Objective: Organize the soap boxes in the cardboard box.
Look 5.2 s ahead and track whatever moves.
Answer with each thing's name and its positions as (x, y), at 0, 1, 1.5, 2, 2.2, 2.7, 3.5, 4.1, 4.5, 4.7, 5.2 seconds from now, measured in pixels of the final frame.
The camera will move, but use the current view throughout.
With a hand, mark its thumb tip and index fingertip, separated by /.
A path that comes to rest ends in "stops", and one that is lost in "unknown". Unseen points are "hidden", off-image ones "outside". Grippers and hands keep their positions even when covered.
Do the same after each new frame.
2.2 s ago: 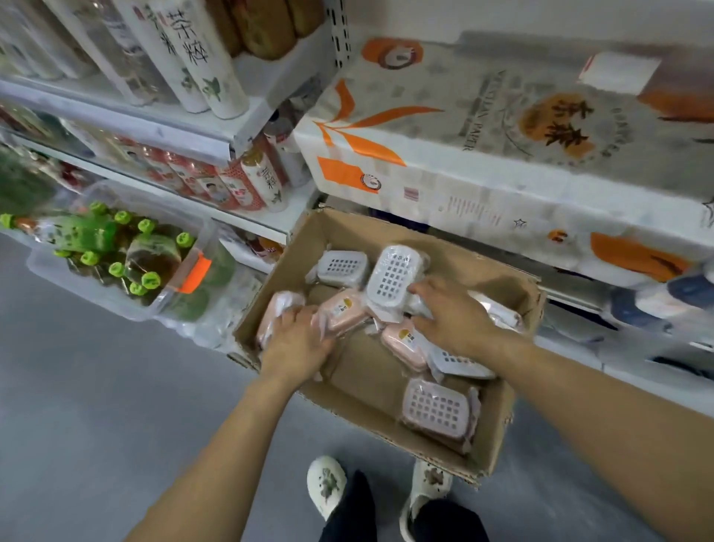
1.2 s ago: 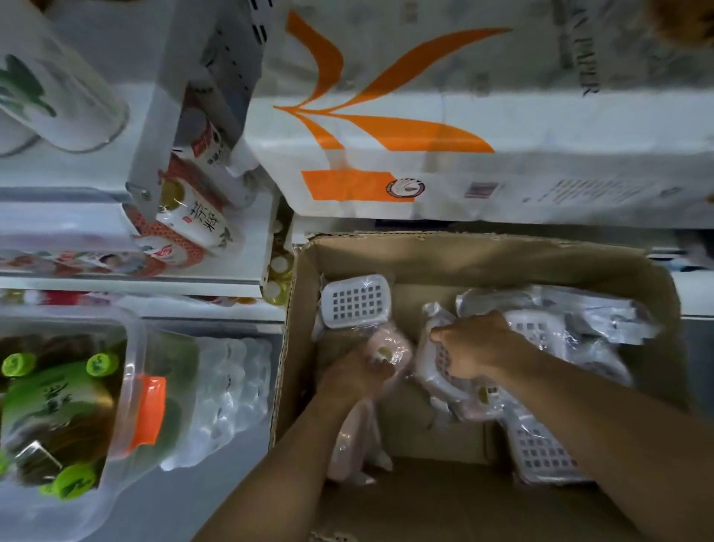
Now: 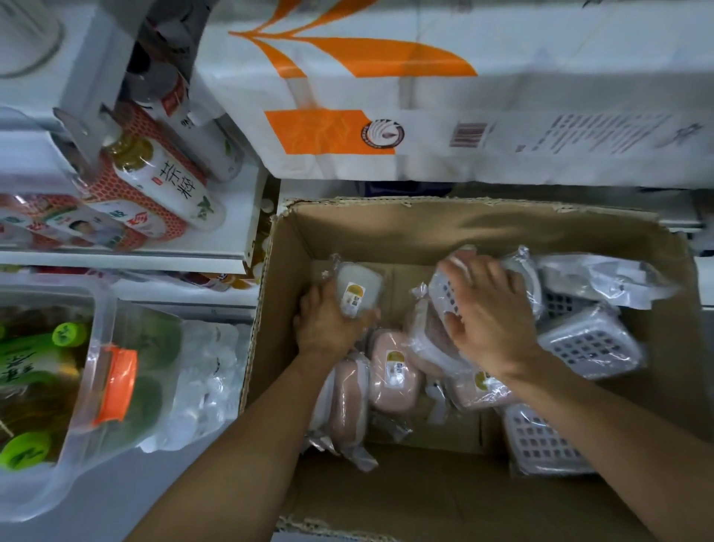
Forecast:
gray soap box: (355, 291) (346, 310) (346, 310) (346, 310) (346, 310) (346, 310) hidden hidden hidden hidden hidden
gray soap box: (457, 291) (408, 296) (339, 282) (347, 283) stops
gray soap box: (519, 285) (519, 285) (519, 285) (519, 285) (499, 299) (483, 274) (365, 352) (366, 380) stops
gray soap box: (597, 279) (597, 279) (597, 279) (597, 279) (597, 279) (597, 279) (597, 279) (597, 279) (624, 275) (603, 280) (493, 293)
gray soap box: (589, 344) (589, 344) (589, 344) (589, 344) (589, 344) (589, 344) (589, 344) (570, 336) (579, 364) (582, 371) (586, 450)
pink soap box: (433, 339) (433, 339) (433, 339) (435, 352) (457, 346) (457, 346) (420, 328) (491, 337) (473, 318) (465, 309) (445, 289)
pink soap box: (321, 400) (332, 380) (337, 371) (385, 414) (406, 412) (456, 424) (439, 409) stops
left hand: (374, 308)/(335, 283) (361, 338)/(342, 300) (359, 376)/(318, 351) (399, 372)/(370, 351) (424, 386)/(397, 355) (460, 405)/(438, 373) (374, 370)/(361, 308) (464, 316)/(450, 293) (618, 291)/(639, 245) (598, 299)/(597, 264) (477, 293)/(462, 273)
right hand: (449, 320)/(449, 270) (406, 317)/(427, 288) (359, 299)/(352, 247) (440, 350)/(438, 341) (498, 293)/(525, 256) (477, 280)/(516, 212) (417, 350)/(427, 304) (576, 335)/(600, 289) (564, 335)/(588, 296) (594, 334)/(605, 312) (561, 434)/(574, 404)

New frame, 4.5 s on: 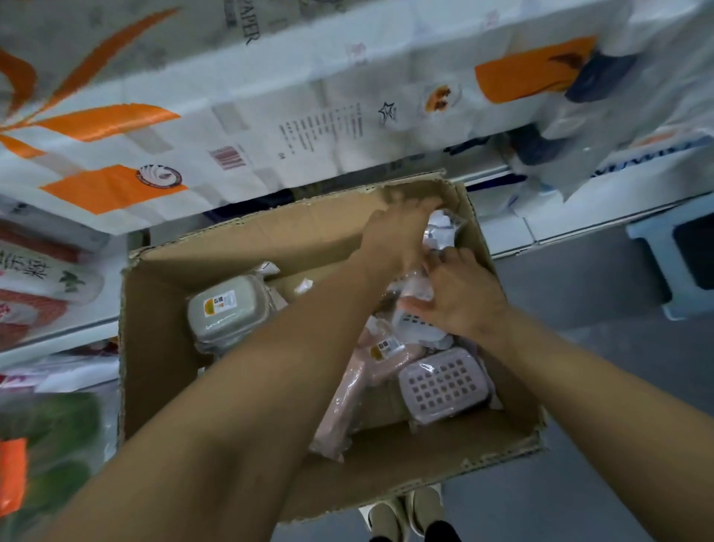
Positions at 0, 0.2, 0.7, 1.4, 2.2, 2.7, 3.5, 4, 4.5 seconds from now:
gray soap box: (437, 229) (426, 239) (321, 279) (238, 377) (231, 370) stops
gray soap box: (422, 315) (426, 320) (447, 388) (260, 313) (183, 308) (209, 302) stops
gray soap box: (402, 272) (402, 272) (402, 272) (402, 272) (402, 272) (399, 264) (211, 350) (234, 370) (202, 382)
pink soap box: (388, 351) (388, 351) (388, 351) (388, 351) (388, 351) (388, 351) (388, 351) (384, 342) (380, 276)
pink soap box: (319, 304) (312, 298) (296, 285) stops
pink soap box: (340, 405) (340, 405) (340, 405) (340, 405) (340, 405) (340, 405) (340, 405) (340, 405) (339, 377)
left hand: (433, 244)/(439, 202) (422, 256)/(415, 227) (295, 284)/(287, 271) (201, 389)/(207, 394) (198, 375)/(193, 385) (328, 328)/(318, 311) (240, 385)/(207, 314) (248, 404)/(223, 339) (363, 391)/(322, 323)
right hand: (398, 295)/(417, 255) (418, 286)/(431, 264) (414, 380)/(431, 350) (264, 351)/(283, 268) (215, 315)/(205, 266) (404, 285)/(396, 256) (352, 287)/(342, 277) (378, 370)/(360, 323) (398, 295)/(388, 245)

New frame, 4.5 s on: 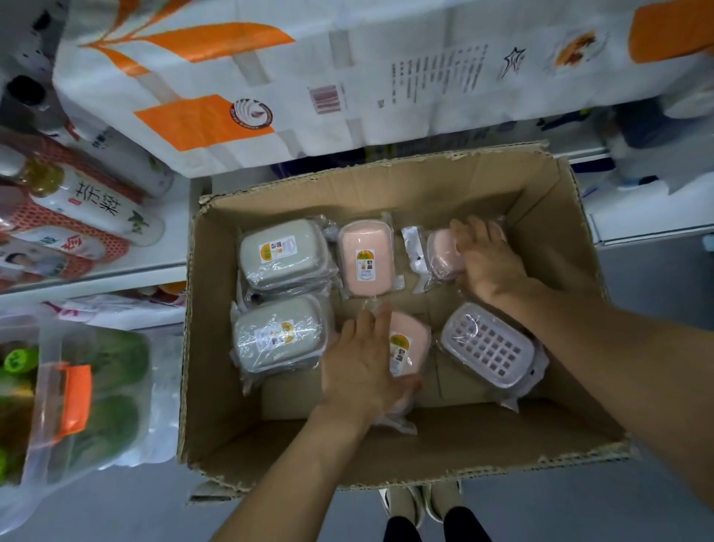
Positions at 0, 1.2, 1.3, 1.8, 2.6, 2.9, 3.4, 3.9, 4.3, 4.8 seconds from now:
gray soap box: (280, 333) (280, 333) (280, 333) (280, 333) (280, 333) (280, 333) (280, 333) (298, 409) (301, 395) (271, 342)
pink soap box: (488, 344) (472, 313) (475, 315) (492, 309) (492, 309) (492, 309) (492, 309) hidden hidden hidden
pink soap box: (452, 253) (479, 243) (479, 243) (479, 243) hidden hidden hidden hidden hidden hidden
pink soap box: (366, 257) (366, 257) (366, 257) (366, 257) (413, 272) (418, 276) (403, 236) (470, 297) stops
pink soap box: (396, 352) (379, 319) (376, 309) (440, 275) (482, 231) stops
left hand: (425, 370)/(387, 294) (409, 350)/(362, 279) (406, 338)/(357, 274) (444, 294)/(438, 232) (387, 290)/(411, 223) (407, 305)/(407, 223) (303, 276)/(307, 240) (340, 384)/(332, 361) (305, 424)/(314, 366) (286, 350)/(299, 288)
right hand: (461, 277)/(457, 223) (469, 312)/(469, 288) (440, 297)/(448, 281) (457, 307)/(452, 243) (432, 324)/(428, 236) (426, 311)/(425, 240) (416, 271)/(420, 221) (500, 318)/(478, 256) (421, 375)/(366, 341) (416, 395)/(376, 349)

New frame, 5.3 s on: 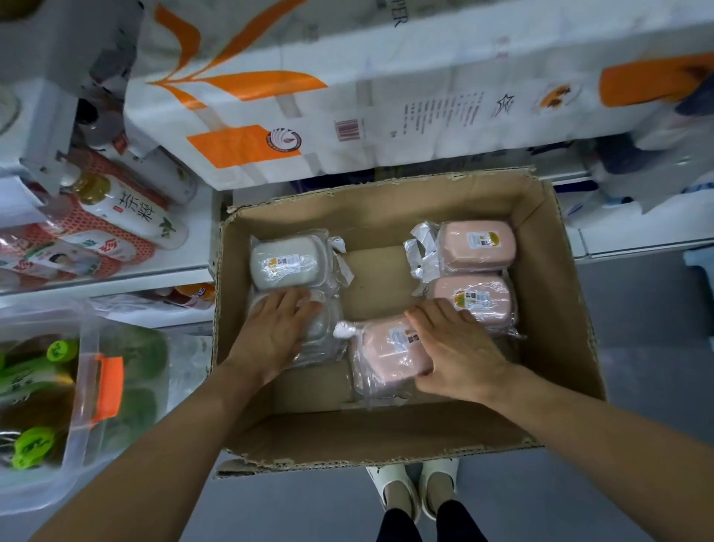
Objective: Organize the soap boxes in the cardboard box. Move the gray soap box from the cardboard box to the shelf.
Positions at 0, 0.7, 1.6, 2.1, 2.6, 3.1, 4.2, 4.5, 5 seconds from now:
gray soap box: (299, 322) (286, 325) (286, 325) (286, 325) (307, 323) (302, 329) hidden hidden outside
pink soap box: (394, 350) (464, 236) (475, 233) stops
pink soap box: (374, 382) (386, 371) (394, 381) (472, 288) (466, 309) stops
left hand: (293, 350)/(313, 308) (408, 362)/(391, 315) (415, 347)/(385, 329) (360, 330)/(354, 312) (305, 358)/(288, 287) (307, 359)/(289, 291) unknown
right hand: (421, 381)/(413, 320) (459, 273)/(469, 210) (372, 389)/(395, 356) (474, 320)/(470, 258) (347, 288)/(340, 239) (308, 286)/(287, 227) unknown

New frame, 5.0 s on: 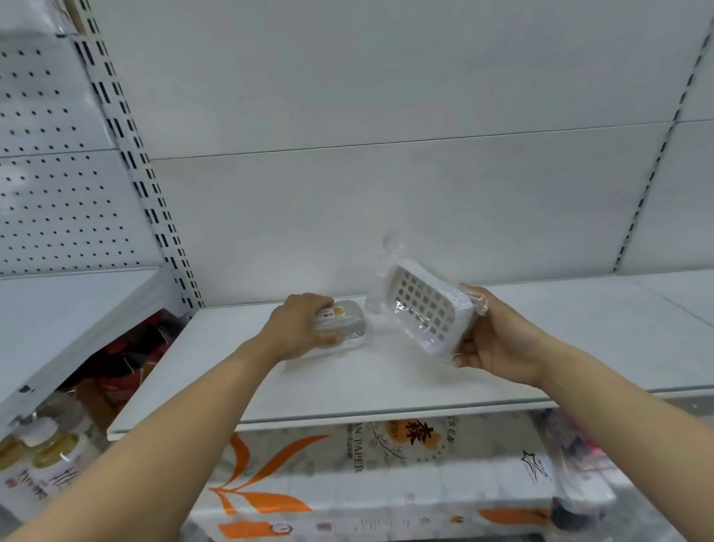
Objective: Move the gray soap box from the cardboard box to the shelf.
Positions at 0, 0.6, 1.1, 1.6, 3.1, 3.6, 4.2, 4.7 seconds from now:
gray soap box: hidden hidden hidden hidden outside outside (371, 517) (438, 340)
gray soap box: hidden hidden hidden hidden outside outside (251, 517) (333, 347)
gray soap box: (427, 305) (368, 253) (326, 272) (323, 278) stops
gray soap box: (338, 322) (330, 308) stops
left hand: (343, 341)/(334, 308) (319, 322)/(299, 310) (298, 332)/(261, 305) (290, 347)/(265, 315) outside outside outside/(235, 452) (329, 376)/(322, 311)
right hand: (453, 290)/(428, 315) (380, 258)/(384, 238) (339, 283)/(328, 258) (331, 306)/(329, 270) outside outside outside/(426, 447) (435, 363)/(475, 313)

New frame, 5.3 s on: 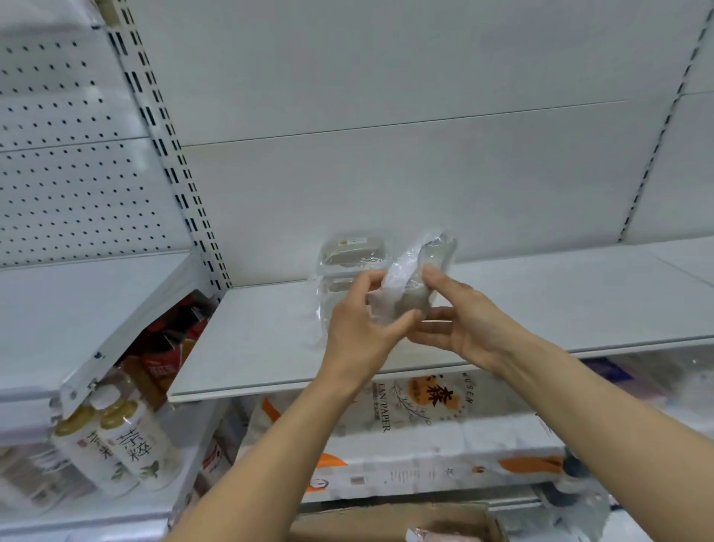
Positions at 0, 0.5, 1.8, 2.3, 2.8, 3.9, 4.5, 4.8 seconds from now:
gray soap box: outside outside outside outside outside (348, 450) (373, 209) (351, 219)
gray soap box: (415, 279) (369, 275) (365, 280) stops
gray soap box: hidden hidden outside outside outside (265, 541) (289, 290) (299, 259)
left hand: (425, 310)/(398, 278) (342, 267)/(337, 268) (312, 453)/(300, 409) outside outside outside/(252, 475) (303, 331)/(273, 264) (311, 296)/(280, 238)
right hand: (418, 273)/(410, 289) (385, 311)/(369, 236) (370, 436)/(365, 391) outside outside (369, 479)/(383, 407) (392, 231)/(386, 192) (365, 235)/(357, 209)

